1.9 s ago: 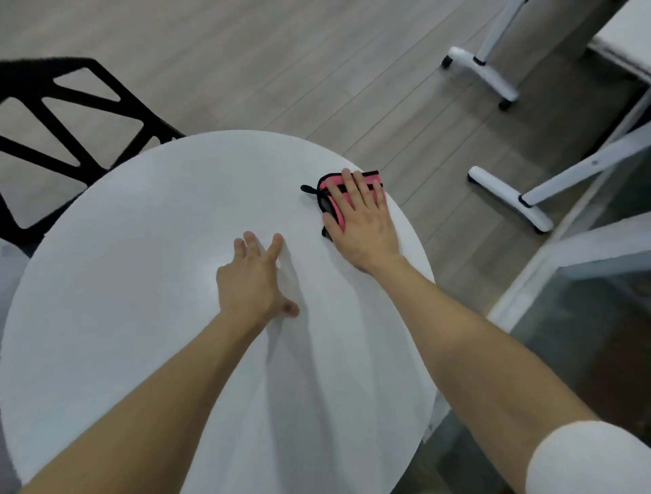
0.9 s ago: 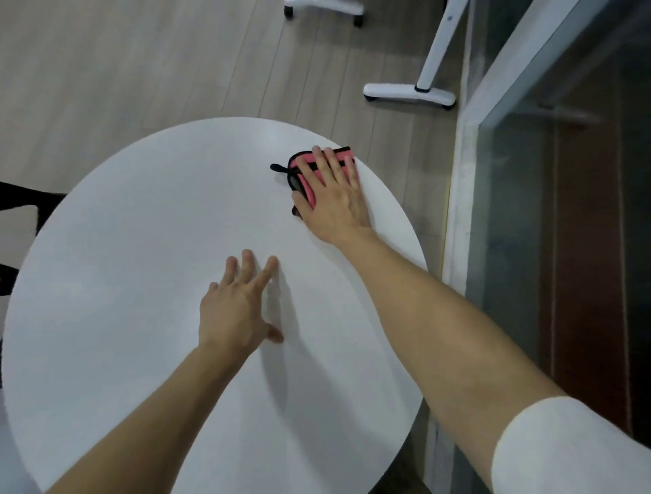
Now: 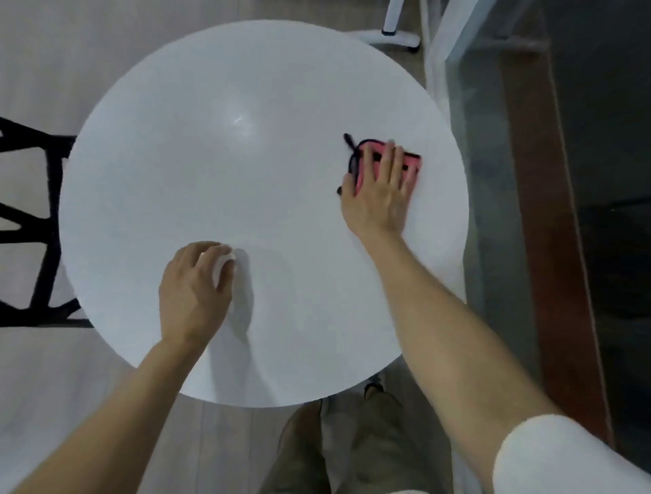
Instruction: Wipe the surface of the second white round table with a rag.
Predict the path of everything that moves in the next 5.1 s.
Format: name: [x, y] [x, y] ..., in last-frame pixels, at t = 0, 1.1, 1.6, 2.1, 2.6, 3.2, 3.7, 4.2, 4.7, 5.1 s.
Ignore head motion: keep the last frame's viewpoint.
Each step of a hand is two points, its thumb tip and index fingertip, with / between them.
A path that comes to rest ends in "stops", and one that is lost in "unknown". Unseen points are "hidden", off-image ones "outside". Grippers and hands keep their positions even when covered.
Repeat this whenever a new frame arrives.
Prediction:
pink rag with black trim: [381, 170] [312, 142] [249, 193] [243, 128] [330, 317] [226, 376] outside outside [17, 463] [94, 426]
left hand: [226, 261]/[225, 250] [192, 266]/[183, 250] [192, 271]/[191, 249] [119, 269]/[129, 264] [115, 306]/[127, 295] [63, 342]/[86, 337] outside outside outside/[21, 410] [121, 319]/[142, 322]
right hand: [347, 177]/[367, 149] [309, 162]/[287, 135] [255, 216]/[225, 198] [213, 143]/[222, 108] [301, 319]/[328, 285] [201, 382]/[225, 351] outside outside/[7, 383] [8, 475]/[33, 484] [114, 419]/[137, 426]

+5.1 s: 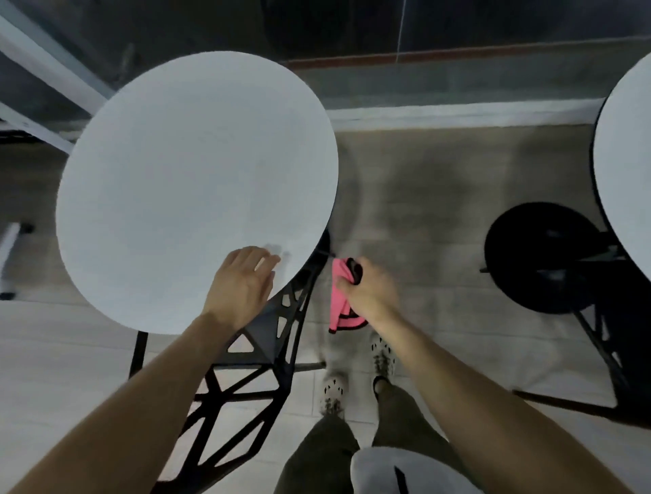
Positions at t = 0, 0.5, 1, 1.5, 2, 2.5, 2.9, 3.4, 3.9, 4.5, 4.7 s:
pink rag with black trim: [346, 295] [310, 266] [312, 270] [312, 251] [303, 258] [313, 249] [332, 181] [326, 214] [318, 231] [332, 154] [312, 98]
left hand: [266, 270]/[271, 258] [279, 295]/[282, 259] [274, 291]/[282, 258] [275, 291]/[283, 259] [279, 292]/[284, 259] [277, 290]/[284, 259] [272, 281]/[286, 258] [271, 281]/[287, 260] [287, 232]/[295, 227] [292, 151]/[292, 136] [292, 153]/[292, 138]
right hand: [338, 275]/[349, 267] [297, 264]/[324, 247] [315, 267]/[329, 250] [311, 251]/[318, 237] [296, 265]/[314, 243] [309, 248]/[321, 230] [329, 181]/[339, 164] [324, 213]/[333, 195] [315, 231]/[327, 211] [330, 154]/[332, 136] [316, 98]/[312, 84]

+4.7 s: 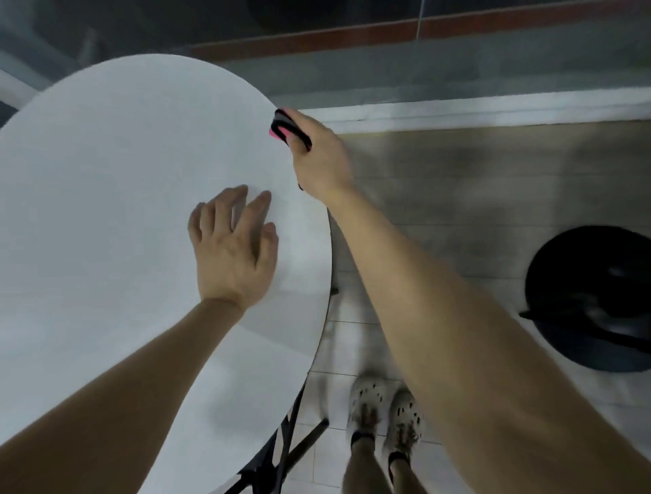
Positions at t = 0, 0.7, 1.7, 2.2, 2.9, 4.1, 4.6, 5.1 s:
pink rag with black trim: [291, 132] [278, 126] [185, 68] [165, 60] [75, 79] outside outside outside
left hand: [262, 224]/[261, 196] [261, 226]/[259, 199] [167, 94]/[152, 83] [170, 100]/[149, 89] [173, 104]/[143, 98] [33, 156]/[10, 167] [48, 165]/[13, 170] [51, 163]/[13, 169]
right hand: [296, 134]/[290, 108] [279, 127]/[268, 97] [182, 63]/[163, 53] [160, 56]/[143, 48] [77, 75]/[52, 74] outside outside outside

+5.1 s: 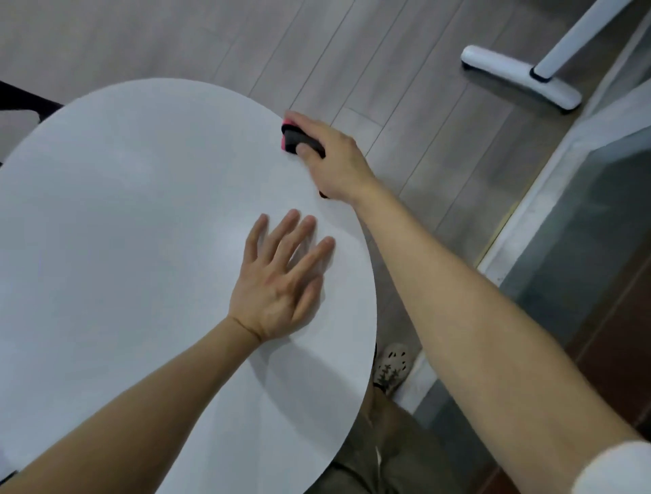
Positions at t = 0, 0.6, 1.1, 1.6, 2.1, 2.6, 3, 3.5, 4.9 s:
pink rag with black trim: [302, 143] [251, 108] [212, 97] [154, 90] [128, 91] [141, 80] [49, 119] outside outside
left hand: [313, 270]/[323, 228] [192, 129]/[159, 111] [188, 137]/[158, 126] [190, 141]/[159, 128] [200, 145]/[164, 130] [99, 149]/[86, 149] [42, 186]/[25, 204] [51, 195]/[29, 209] outside
right hand: [304, 146]/[289, 112] [255, 112]/[231, 81] [216, 100]/[190, 73] [160, 89]/[130, 72] [134, 91]/[100, 85] [142, 82]/[110, 81] [54, 117]/[15, 120] outside outside

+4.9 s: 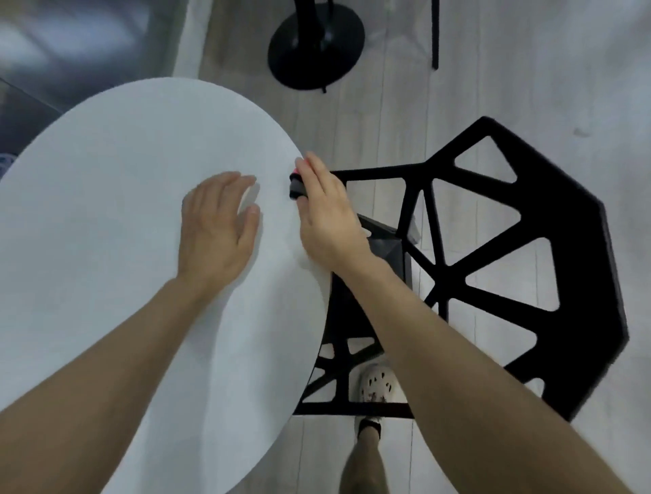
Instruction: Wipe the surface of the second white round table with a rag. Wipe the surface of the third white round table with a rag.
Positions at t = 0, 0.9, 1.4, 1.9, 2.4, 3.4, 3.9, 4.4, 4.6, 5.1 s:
pink rag with black trim: [300, 188] [294, 160] [306, 164] [262, 114] [352, 311] outside outside outside outside outside
left hand: [248, 202]/[247, 176] [262, 174]/[245, 149] [263, 176]/[246, 151] [262, 178]/[245, 152] [267, 177]/[255, 156] unknown
right hand: [304, 198]/[303, 160] [295, 162]/[282, 130] [301, 172]/[292, 135] [265, 120]/[246, 100] [357, 319]/[339, 270] outside outside outside outside outside

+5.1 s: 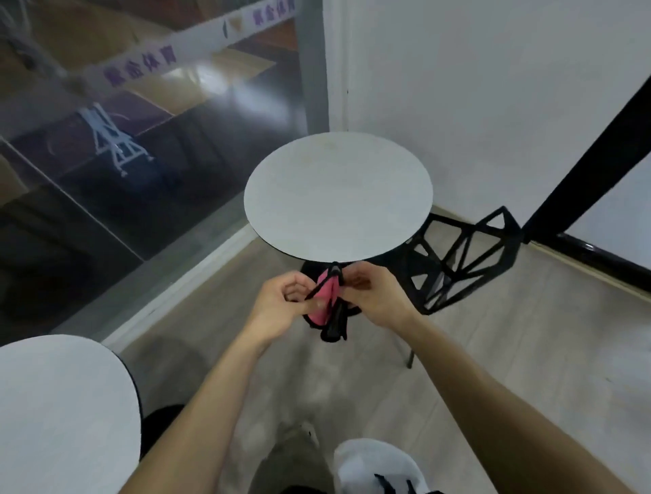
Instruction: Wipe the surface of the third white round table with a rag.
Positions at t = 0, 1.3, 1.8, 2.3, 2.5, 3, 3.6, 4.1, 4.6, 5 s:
pink rag with black trim: [329, 301] [323, 132] [321, 145] [318, 153] [322, 147] [313, 136] [304, 147] [306, 151] [313, 151] [339, 143]
left hand: [321, 312]/[313, 298] [310, 126]/[313, 122] [326, 138]/[326, 138] [331, 150]/[335, 153] [333, 150]/[335, 150] [329, 141]/[327, 148] [349, 147]/[357, 159] [357, 140]/[364, 153] stops
right hand: [340, 291]/[341, 283] [334, 140]/[335, 146] [327, 156]/[328, 159] [320, 155]/[317, 158] [323, 146]/[318, 150] [316, 121]/[310, 133] [300, 142]/[305, 154] [315, 148]/[305, 159] [322, 146]/[322, 158] [351, 133]/[352, 147]

